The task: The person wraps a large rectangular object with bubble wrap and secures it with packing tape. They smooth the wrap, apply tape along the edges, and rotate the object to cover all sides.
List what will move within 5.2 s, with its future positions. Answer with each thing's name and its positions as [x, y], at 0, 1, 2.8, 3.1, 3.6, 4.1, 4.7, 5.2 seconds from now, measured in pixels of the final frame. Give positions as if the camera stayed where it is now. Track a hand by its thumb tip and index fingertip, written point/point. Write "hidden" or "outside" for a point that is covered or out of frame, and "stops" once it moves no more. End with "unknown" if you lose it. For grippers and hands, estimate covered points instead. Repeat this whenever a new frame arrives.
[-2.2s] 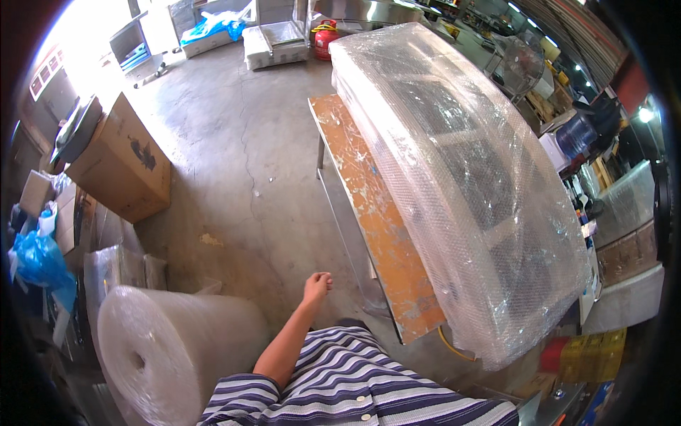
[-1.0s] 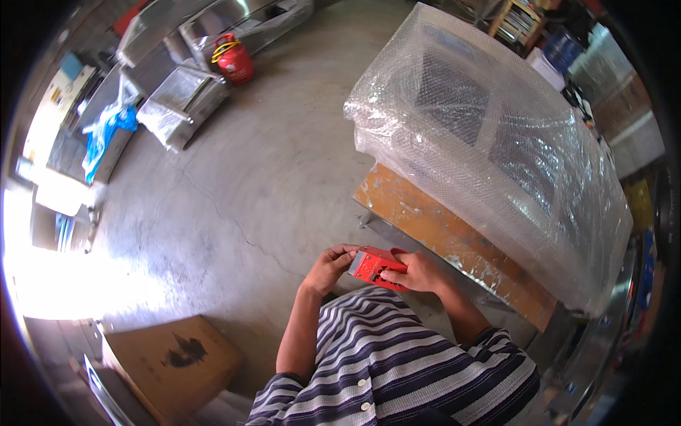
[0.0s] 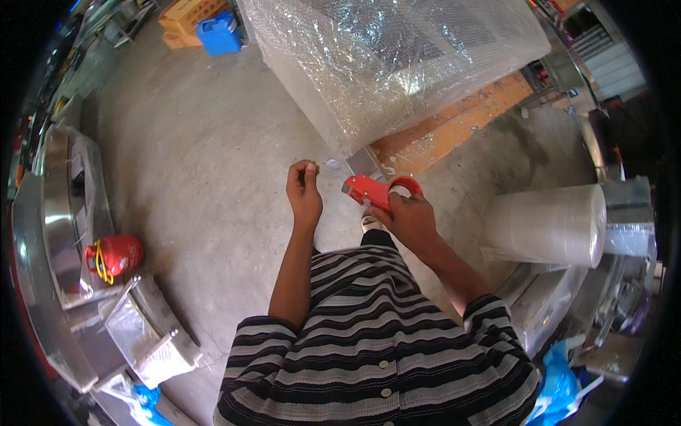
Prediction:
red packing tape dispenser: [379, 193] [382, 164] [433, 109] [450, 99] [461, 92] [476, 87] [491, 78] [506, 73]
left hand: [312, 167]/[314, 166] [326, 125]/[320, 119] [291, 140]/[275, 136] [282, 175]/[264, 180] [270, 245]/[262, 253] [325, 217]/[316, 229] [366, 176]/[353, 190] [403, 167]/[389, 182]
right hand: [373, 210]/[394, 205] [370, 178]/[391, 177] [430, 124]/[442, 119] [446, 111]/[457, 106] [458, 104]/[468, 102] [475, 98]/[481, 96] [491, 89]/[497, 87] [505, 81]/[509, 81]

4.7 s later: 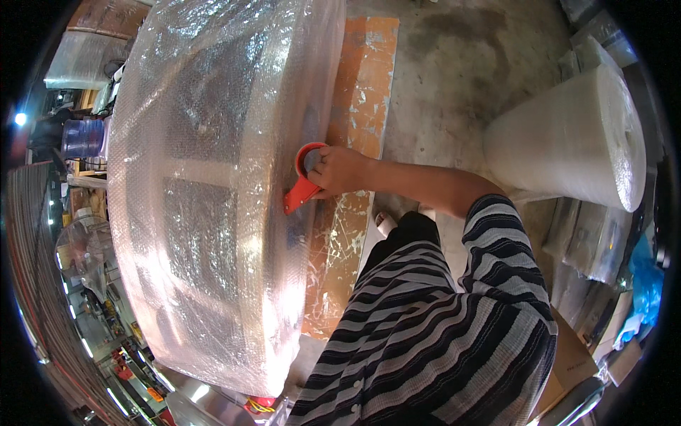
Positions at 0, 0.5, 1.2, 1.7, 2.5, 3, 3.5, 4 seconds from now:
red packing tape dispenser: [304, 179] [318, 115] [328, 45] [335, 46] [360, 55] [350, 42] [344, 24] [346, 8]
left hand: [324, 325]/[329, 325] [337, 307]/[343, 309] [376, 272]/[381, 274] [363, 169]/[357, 175] [340, 78]/[314, 75] [338, 80]/[316, 74] [326, 85]/[314, 83] [311, 80]/[313, 84]
right hand: [318, 197]/[323, 175] [328, 135]/[334, 114] [340, 59]/[342, 44] [353, 58]/[351, 44] [378, 58]/[374, 49] [367, 47]/[361, 37] [360, 31]/[356, 19] [361, 15]/[357, 3]

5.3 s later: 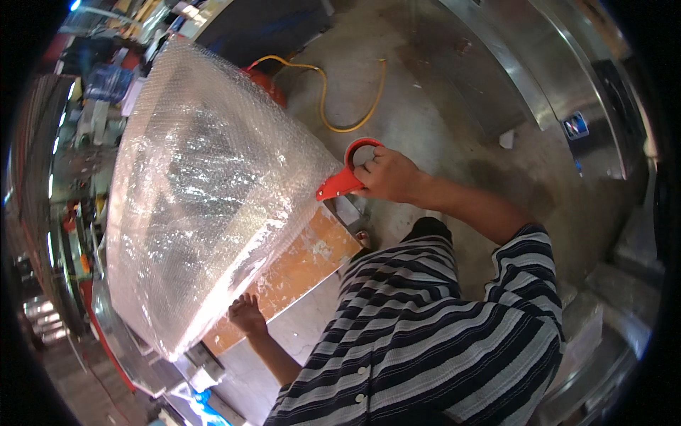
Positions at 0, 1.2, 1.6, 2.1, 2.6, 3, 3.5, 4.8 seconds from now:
red packing tape dispenser: [349, 174] [306, 137] [307, 134] [304, 108] [318, 115] [365, 97] [411, 27] [404, 42]
left hand: [237, 305]/[239, 302] [360, 163]/[346, 166] [333, 167]/[330, 171] [335, 152]/[332, 158] [331, 150]/[330, 157] [322, 151]/[327, 156] [295, 135]/[305, 139] [331, 207]/[310, 230]
right hand: [358, 192]/[366, 174] [331, 135]/[317, 121] [333, 133]/[318, 119] [321, 115]/[319, 99] [325, 122]/[337, 110] [358, 90]/[371, 91] [409, 28]/[421, 31] [402, 29]/[400, 32]

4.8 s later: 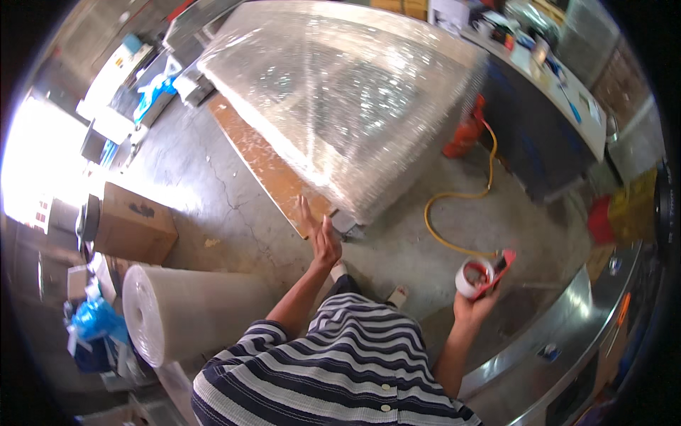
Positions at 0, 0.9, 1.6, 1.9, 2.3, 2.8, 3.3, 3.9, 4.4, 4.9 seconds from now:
red packing tape dispenser: [485, 277] [451, 171] [277, 52] [240, 58] [207, 64] [206, 41] [183, 44] [192, 54] [200, 33] [251, 8]
left hand: [328, 215]/[310, 198] [264, 119]/[271, 123] [216, 87]/[227, 88] [212, 80]/[219, 83] [205, 78]/[217, 75] [213, 66]/[226, 66] [238, 46]/[248, 40] [258, 35]/[261, 31] [273, 25]/[275, 32] [342, 19]/[346, 24]
right hand: [499, 275]/[494, 273] [510, 145]/[521, 138] [313, 37]/[338, 36] [264, 53]/[285, 53] [220, 63]/[239, 63] [210, 42]/[222, 42] [174, 49]/[181, 50] [194, 59]/[183, 63] [197, 26]/[195, 33] [250, 2]/[246, 10]

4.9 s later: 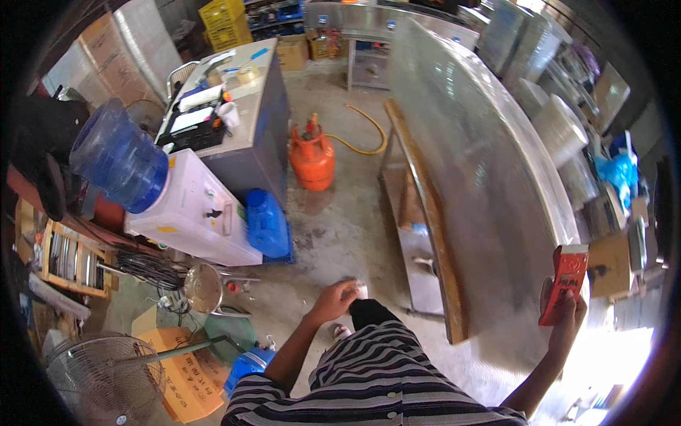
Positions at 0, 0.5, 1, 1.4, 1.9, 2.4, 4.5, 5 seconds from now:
red packing tape dispenser: [563, 285] [366, 124] [252, 75] [232, 73] [244, 72] hidden hidden hidden
left hand: [357, 292]/[355, 282] [288, 235]/[284, 234] [282, 171]/[281, 175] [280, 162]/[280, 166] [307, 75]/[311, 81] [392, 23]/[397, 25] [480, 76]/[479, 84] [504, 95]/[501, 103]
right hand: [571, 295]/[569, 291] [374, 134]/[371, 140] [256, 96]/[260, 95] [225, 93]/[229, 97] [390, 144]/[384, 146] [422, 185]/[416, 183] [425, 56]/[418, 63] [432, 63]/[405, 67]

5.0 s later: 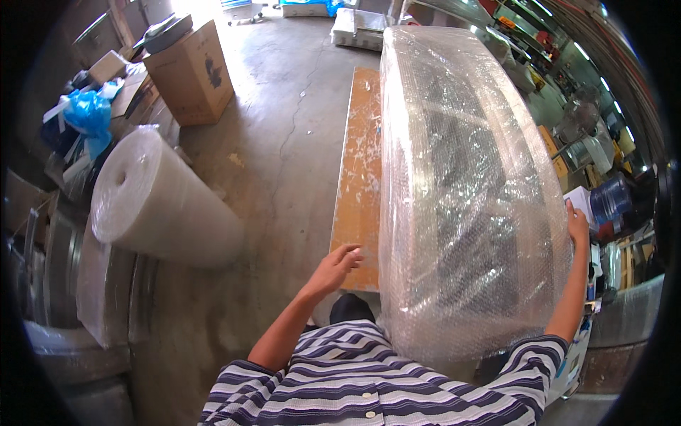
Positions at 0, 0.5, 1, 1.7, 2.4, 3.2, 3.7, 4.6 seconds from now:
large bubble-wrapped rectangular object: [468, 192] [464, 184] [465, 168] [470, 153] [480, 160] [484, 165] [496, 181] [498, 188]
left hand: [357, 250]/[360, 246] [409, 124]/[385, 122] [421, 131]/[395, 124] [409, 131]/[388, 130] [405, 135]/[394, 135] [396, 144]/[409, 163] [396, 147]/[410, 164] [408, 148]/[422, 163]
right hand: [569, 203]/[572, 213] [557, 195]/[567, 213] [559, 197]/[568, 220] [573, 183]/[586, 206] [575, 162]/[590, 183] [579, 179]/[607, 188] [576, 192]/[597, 225] [589, 192]/[606, 217]

